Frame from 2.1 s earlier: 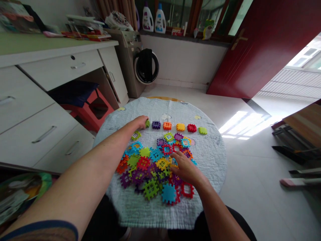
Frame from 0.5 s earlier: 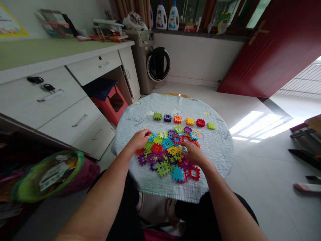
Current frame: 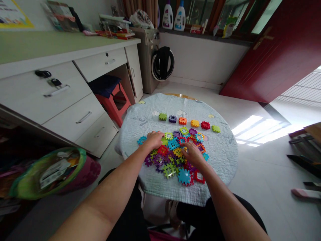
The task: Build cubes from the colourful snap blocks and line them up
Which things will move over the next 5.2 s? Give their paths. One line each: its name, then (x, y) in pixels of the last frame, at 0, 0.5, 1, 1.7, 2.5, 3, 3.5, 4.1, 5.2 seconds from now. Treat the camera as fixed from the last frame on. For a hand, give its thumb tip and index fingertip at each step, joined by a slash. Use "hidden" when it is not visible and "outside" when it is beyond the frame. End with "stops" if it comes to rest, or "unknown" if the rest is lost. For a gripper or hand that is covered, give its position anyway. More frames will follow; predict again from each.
green lattice snap tile: (169, 136) (169, 136) (169, 136) (169, 136) (169, 136) (164, 137) (164, 135) (216, 130) (214, 128)
green window snap tile: (184, 131) (184, 131) (183, 130) (190, 137) (167, 134) (165, 136) (165, 134) (216, 129) (214, 127)
left hand: (160, 142)/(164, 138) (159, 139)/(163, 134) (160, 139)/(163, 133) (161, 140)/(164, 134) (158, 135)/(160, 129) (158, 134)/(160, 129) (158, 134)/(160, 128) (160, 136)/(162, 129) (160, 137)/(162, 131)
right hand: (182, 150)/(179, 147) (168, 139)/(166, 133) (185, 132)/(181, 132) (191, 139)/(191, 132) (171, 139)/(164, 130) (167, 142)/(165, 135) (167, 141)/(166, 133) (217, 136)/(216, 128) (217, 132)/(213, 125)

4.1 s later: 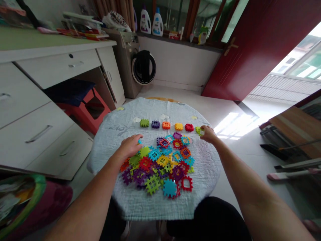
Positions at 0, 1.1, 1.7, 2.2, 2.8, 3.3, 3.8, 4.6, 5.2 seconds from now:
light blue snap tile stack: hidden hidden hidden (135, 145) (137, 144) (138, 147) (140, 147) (161, 157) (140, 145)
light blue window snap tile: (185, 141) (185, 141) (185, 141) (185, 141) (185, 141) (186, 141) (185, 144) (162, 156) hidden
left hand: (141, 145)/(144, 137) (141, 147)/(143, 139) (140, 149)/(142, 141) (139, 157)/(143, 148) (138, 155)/(141, 145) (133, 152)/(140, 146) (138, 150)/(140, 144) (166, 165)/(169, 149) (139, 149)/(141, 141)
right hand: (201, 137)/(200, 129) (201, 133)/(197, 126) (193, 137)/(194, 127) (185, 166)/(184, 155) (186, 161)/(183, 159) (188, 146)/(186, 139) (185, 149)/(186, 141) (161, 162)/(159, 152) (170, 157)/(165, 147)

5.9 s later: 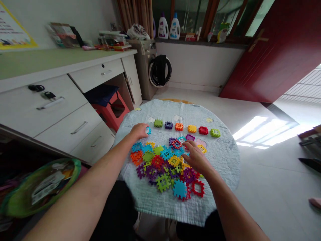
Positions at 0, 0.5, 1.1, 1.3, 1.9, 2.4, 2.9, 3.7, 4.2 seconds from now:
light blue snap tile stack: (148, 130) (148, 121) (149, 122) (149, 122) stops
red lattice snap tile: (158, 161) (158, 161) (158, 161) (158, 161) (158, 161) (158, 160) (158, 159) (152, 149) (157, 147)
left hand: (147, 135)/(149, 128) (145, 125)/(149, 121) (145, 126)/(149, 124) (144, 127)/(150, 120) (157, 172)/(163, 161) (159, 189)/(169, 164) (152, 177)/(164, 162) (152, 152)/(156, 145) (148, 148)/(152, 144)
right hand: (184, 155)/(180, 145) (184, 154)/(181, 145) (184, 154)/(181, 145) (184, 155)/(181, 146) (186, 164)/(182, 160) (177, 162)/(172, 150) (182, 161)/(177, 155) (192, 159)/(190, 160) (191, 159)/(190, 158)

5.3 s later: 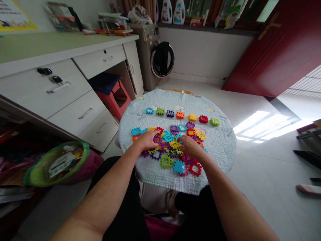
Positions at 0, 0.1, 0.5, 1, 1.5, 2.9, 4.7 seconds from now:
purple snap tile stack: (157, 139) (157, 134) (160, 134) (160, 132) (160, 130) (166, 133) (141, 109)
left hand: (158, 144)/(161, 134) (160, 141)/(161, 131) (162, 131)/(164, 128) (161, 130)/(163, 127) (159, 129)/(160, 128) (170, 135)/(167, 131) (139, 115)/(141, 110)
right hand: (182, 147)/(177, 144) (181, 147)/(176, 144) (163, 152)/(163, 146) (164, 151)/(161, 140) (165, 144)/(162, 142) (168, 139)/(165, 133) (175, 139)/(172, 132)

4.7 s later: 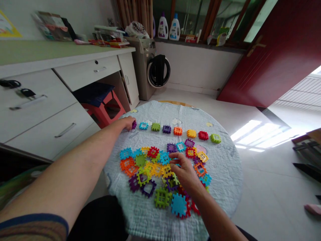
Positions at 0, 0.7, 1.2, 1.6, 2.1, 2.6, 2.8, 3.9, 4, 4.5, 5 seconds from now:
yellow window snap tile: (203, 157) (203, 157) (203, 157) (203, 157) (203, 157) (203, 157) (203, 157) (202, 155) (194, 155) (200, 155) (200, 156)
solid light blue snap tile: (179, 205) (179, 205) (179, 205) (179, 205) (179, 205) (179, 205) (179, 205) hidden hidden (179, 191) (176, 189)
right hand: (173, 167)/(169, 157) (173, 166)/(170, 158) (170, 176)/(164, 171) (175, 172)/(170, 167) (198, 157)/(194, 152) (190, 166)/(186, 167) (176, 174)/(169, 172) (206, 153)/(202, 148) (198, 156)/(194, 151) (204, 156)/(203, 152) (203, 158)/(202, 154)

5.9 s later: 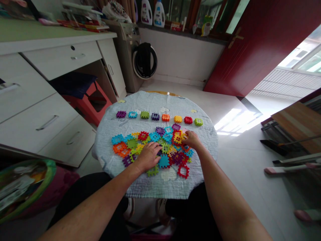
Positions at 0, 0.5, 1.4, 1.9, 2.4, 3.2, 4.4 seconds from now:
yellow window snap tile: (183, 138) (177, 138) (176, 137) (176, 137) (176, 137) (177, 117) (178, 118)
right hand: (183, 140)/(184, 136) (176, 143)/(177, 136) (177, 144)/(177, 138) (175, 143)/(176, 138) (176, 143)/(177, 137) (177, 123)/(177, 115) (183, 122)/(183, 114)

